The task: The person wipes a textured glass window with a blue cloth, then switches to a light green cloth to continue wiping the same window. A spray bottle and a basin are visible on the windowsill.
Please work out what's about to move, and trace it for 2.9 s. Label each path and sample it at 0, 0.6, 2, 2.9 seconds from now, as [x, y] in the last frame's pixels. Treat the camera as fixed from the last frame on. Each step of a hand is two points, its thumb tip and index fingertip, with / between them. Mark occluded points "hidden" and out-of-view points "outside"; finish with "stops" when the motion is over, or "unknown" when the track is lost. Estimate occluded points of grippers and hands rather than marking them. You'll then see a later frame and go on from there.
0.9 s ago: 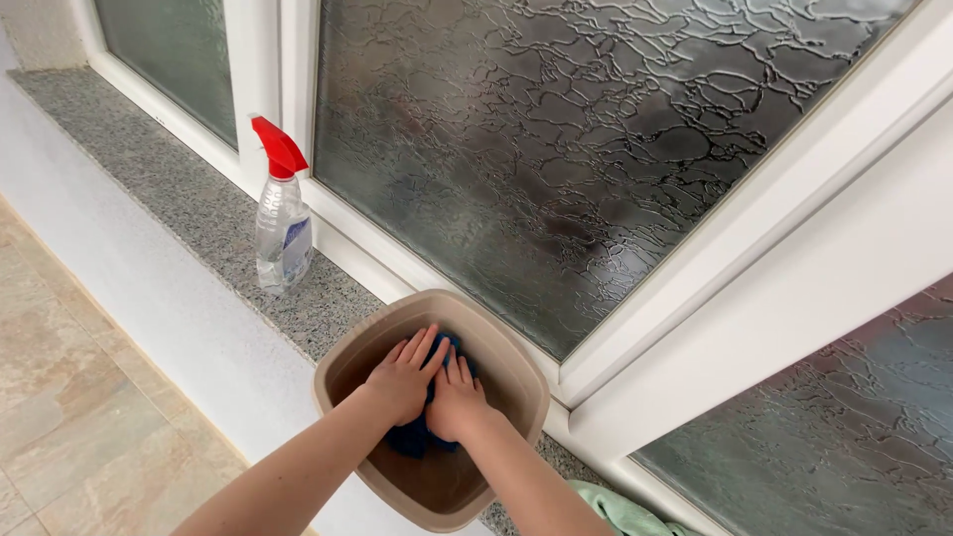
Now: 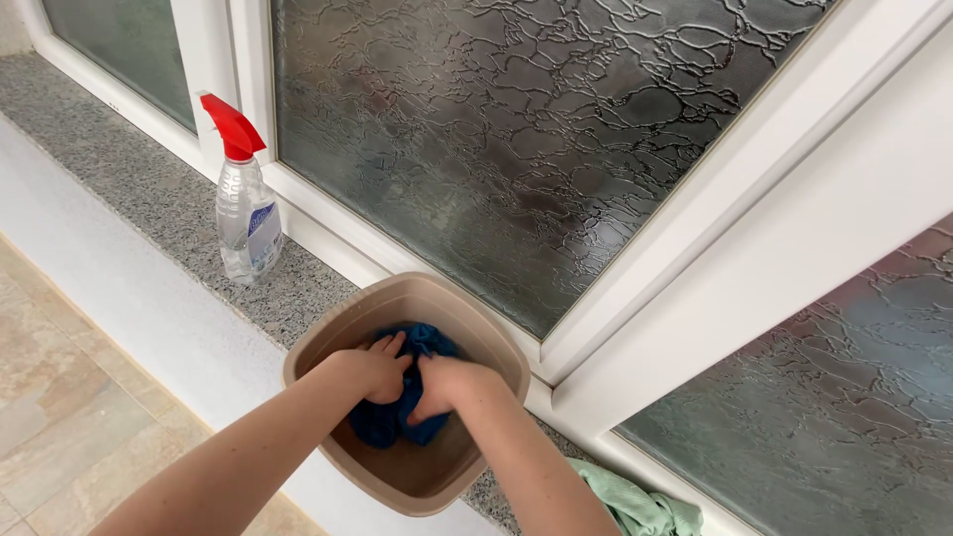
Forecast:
blue cloth: [405, 390] [410, 389] [437, 350] [425, 351]
left hand: [395, 385]/[413, 355] [405, 379]/[416, 348] [474, 366]/[472, 321] [454, 293]/[500, 250]
right hand: [402, 427]/[420, 361] [409, 433]/[416, 351] [459, 259]/[450, 254] [487, 414]/[481, 364]

